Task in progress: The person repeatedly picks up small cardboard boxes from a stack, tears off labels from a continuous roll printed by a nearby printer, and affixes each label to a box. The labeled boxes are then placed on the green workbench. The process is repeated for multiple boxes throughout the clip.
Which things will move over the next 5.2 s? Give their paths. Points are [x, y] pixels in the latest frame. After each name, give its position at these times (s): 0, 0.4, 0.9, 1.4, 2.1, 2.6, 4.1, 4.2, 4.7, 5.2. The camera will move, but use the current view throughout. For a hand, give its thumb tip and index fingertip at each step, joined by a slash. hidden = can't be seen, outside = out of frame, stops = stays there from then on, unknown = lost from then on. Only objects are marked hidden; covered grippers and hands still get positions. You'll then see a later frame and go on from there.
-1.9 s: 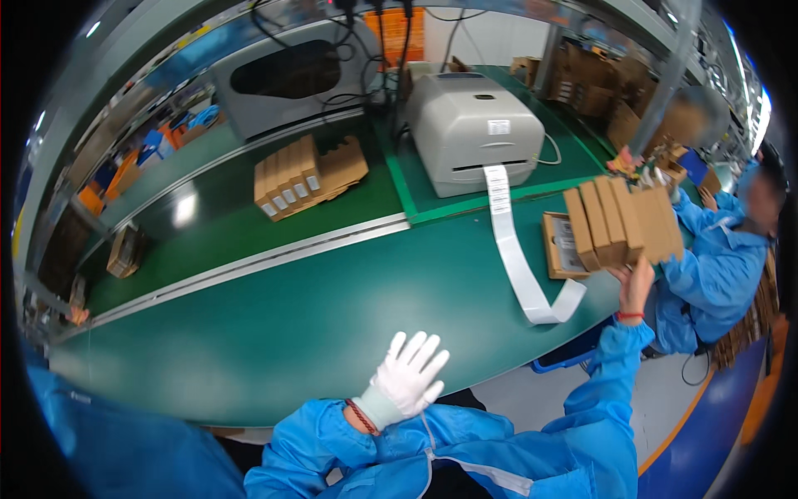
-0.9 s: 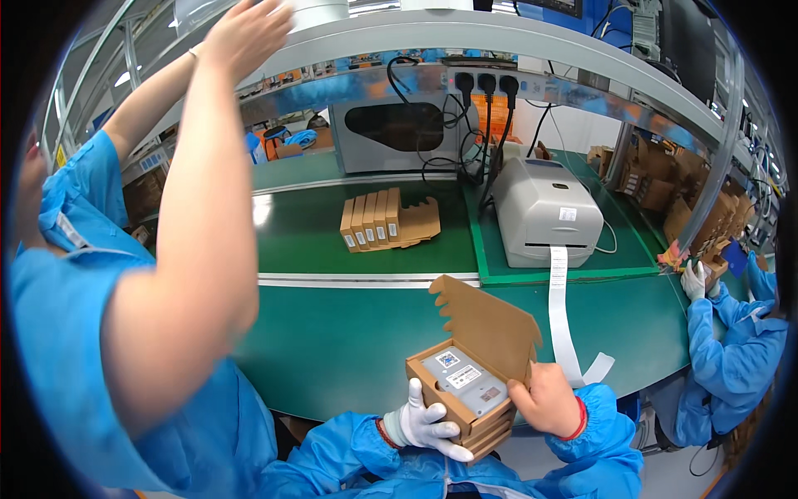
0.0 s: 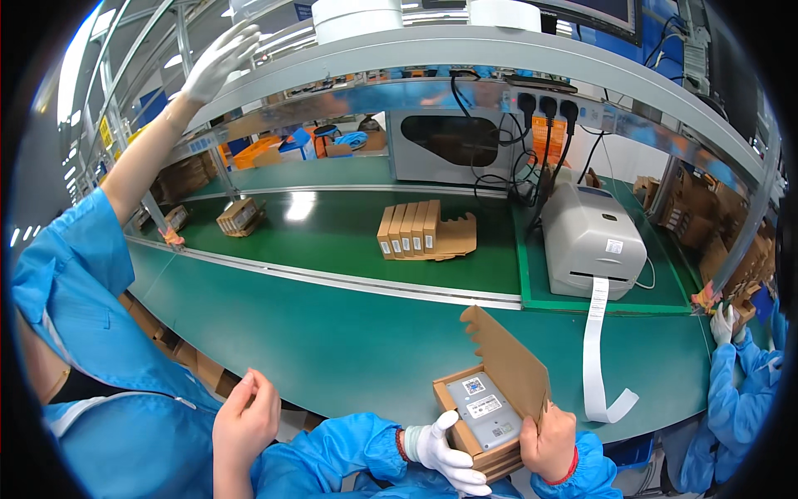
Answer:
stack of open brown cardboard boxes: [489, 409] [493, 407] [490, 405] [507, 357] [490, 352] [487, 349] [493, 362] [491, 385] [490, 385] [488, 396]
left hand: [474, 470]/[480, 488] [479, 465]/[495, 480] [479, 454]/[493, 474] [460, 425]/[483, 419] [357, 59]/[336, 38] [385, 225]/[392, 182] [455, 395]/[451, 374] [457, 410]/[440, 373] [467, 408]/[439, 362] [453, 434]/[442, 390]
right hand: [526, 422]/[530, 415] [532, 417]/[528, 402] [530, 420]/[526, 403] [528, 395]/[533, 386] [486, 410]/[497, 390] [484, 405]/[489, 399] [502, 412]/[521, 391] [501, 426]/[517, 396] [499, 431]/[517, 403] [497, 435]/[516, 400]

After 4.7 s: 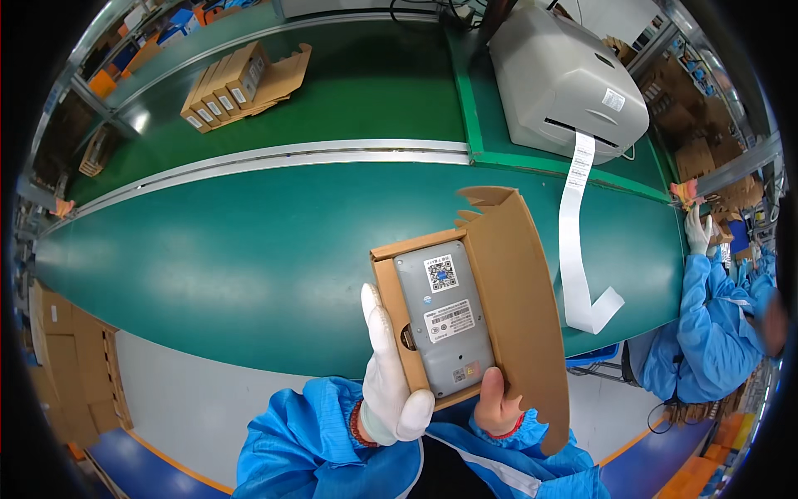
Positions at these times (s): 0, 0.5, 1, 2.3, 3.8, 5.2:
stack of open brown cardboard boxes: [455, 318] [453, 320] [493, 296] [485, 321] [486, 316] [488, 303]
white barcode label: hidden hidden hidden [608, 169] [479, 295] [475, 278]
left hand: [426, 395]/[366, 292] [412, 398]/[383, 324] [436, 385]/[463, 395] [487, 403]/[490, 380] [489, 393]/[488, 366] [483, 384]/[484, 357]
right hand: [475, 372]/[496, 330] [472, 380]/[494, 326] [554, 279]/[540, 259] [618, 179]/[620, 176] [552, 268]/[567, 237] [604, 224]/[606, 222]

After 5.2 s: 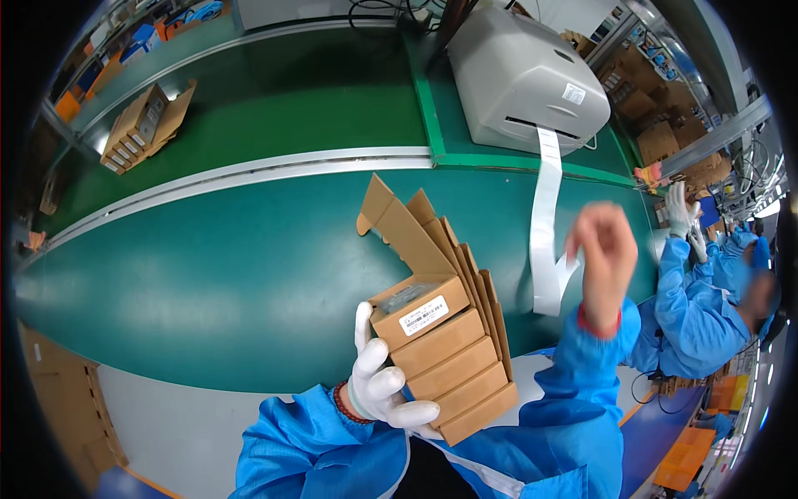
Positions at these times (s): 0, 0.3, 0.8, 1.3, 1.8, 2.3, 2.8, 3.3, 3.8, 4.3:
stack of open brown cardboard boxes: [443, 343] [441, 339] [439, 335] [440, 336] [447, 325] [450, 324] [445, 327] [446, 325] stops
white barcode label: [424, 316] [426, 315] [425, 313] [417, 311] [422, 298] [425, 295] [425, 297] [427, 293] [426, 292] [422, 288]
white barcode label: hidden [442, 362] [440, 350] [434, 342] [437, 330] [440, 327] [442, 330] [443, 328] [442, 327] [438, 322]
white barcode label: hidden hidden hidden hidden [543, 146] [545, 136] [590, 167] [467, 364] [455, 350] [454, 349]
left hand: [448, 427]/[442, 411] [444, 431]/[443, 412] [448, 426]/[443, 395] [451, 415]/[435, 386] [449, 424]/[447, 375] [450, 425]/[447, 372] [453, 423]/[443, 375] [445, 420]/[435, 375] [449, 418]/[438, 372] [454, 414]/[437, 365]
right hand: [574, 231]/[577, 229] [465, 358]/[474, 347] [464, 344]/[470, 337] [494, 281]/[540, 275] [549, 152]/[548, 139] [554, 147]/[553, 140] [601, 175]/[605, 178] [493, 349]/[500, 343] [483, 347]/[489, 336] [562, 167]/[583, 166]

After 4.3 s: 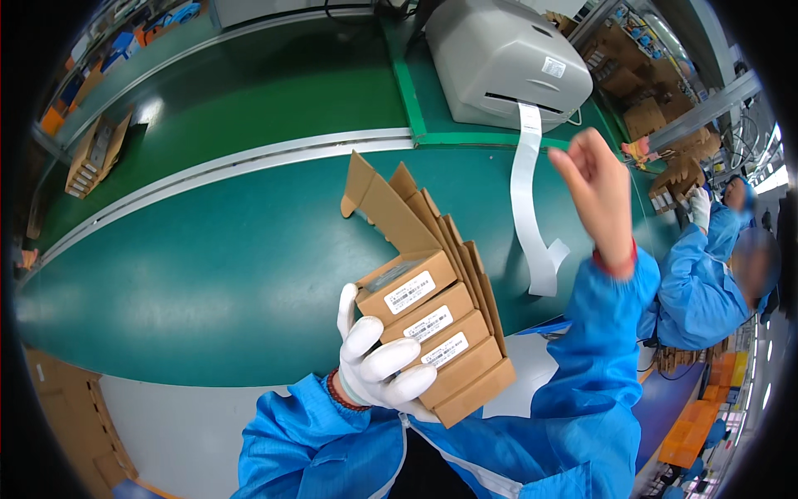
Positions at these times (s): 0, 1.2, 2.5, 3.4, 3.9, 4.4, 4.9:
stack of open brown cardboard boxes: [434, 322] [435, 316] [440, 308] [435, 310] [438, 313] [441, 309] [451, 310]
white barcode label: [409, 292] [409, 283] [411, 276] [404, 269] [409, 271] [411, 270] [424, 267]
white barcode label: [428, 324] [427, 317] [430, 309] [424, 306] [428, 308] [430, 306] [446, 308]
white barcode label: [445, 351] [444, 344] [447, 338] [442, 336] [445, 339] [447, 337] [464, 342]
white barcode label: hidden [555, 196] [463, 365] [460, 365] [465, 366] [466, 364] [479, 373]
white barcode label: hidden hidden [534, 130] [513, 374] [479, 394] [484, 388] [486, 404]
left hand: [449, 409]/[429, 369] [446, 415]/[430, 363] [454, 403]/[448, 376] [444, 410]/[440, 371] [451, 412]/[446, 377] [454, 409]/[446, 371] [458, 398]/[445, 365]
right hand: [551, 158]/[572, 157] [564, 205]/[566, 194] [544, 130]/[544, 106] [532, 355]/[537, 350] [494, 389]/[505, 380] [516, 355]/[537, 345] [522, 432]/[525, 415]

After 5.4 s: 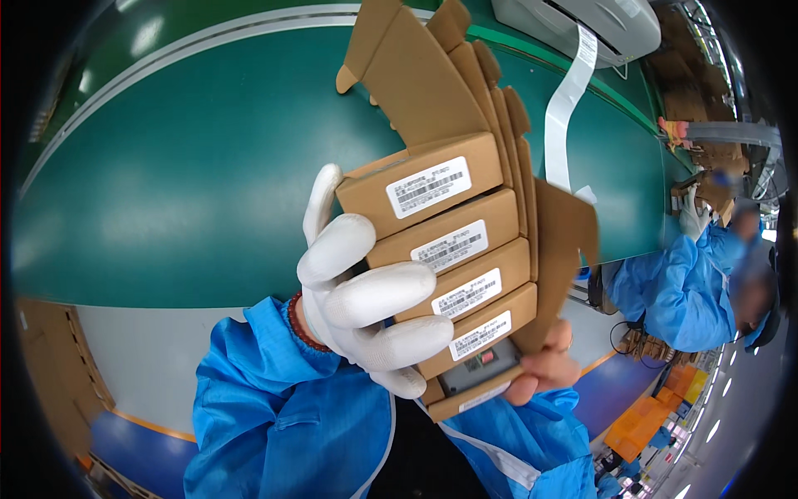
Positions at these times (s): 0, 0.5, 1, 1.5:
stack of open brown cardboard boxes: [455, 247] [445, 244] [338, 93] outside
white barcode label: [428, 187] [417, 181] [320, 35] outside
white barcode label: [449, 247] [436, 238] [330, 75] outside
white barcode label: [466, 294] [452, 282] [340, 112] outside
white barcode label: [480, 336] [468, 321] [358, 149] outside
white barcode label: [484, 397] [482, 350] [372, 186] outside
left hand: [428, 390]/[441, 329] [439, 342]/[436, 325] [333, 201]/[333, 156] [269, 29]/[260, 8]
right hand: [515, 392]/[526, 355] [538, 278]/[550, 177] [348, 1]/outside outside

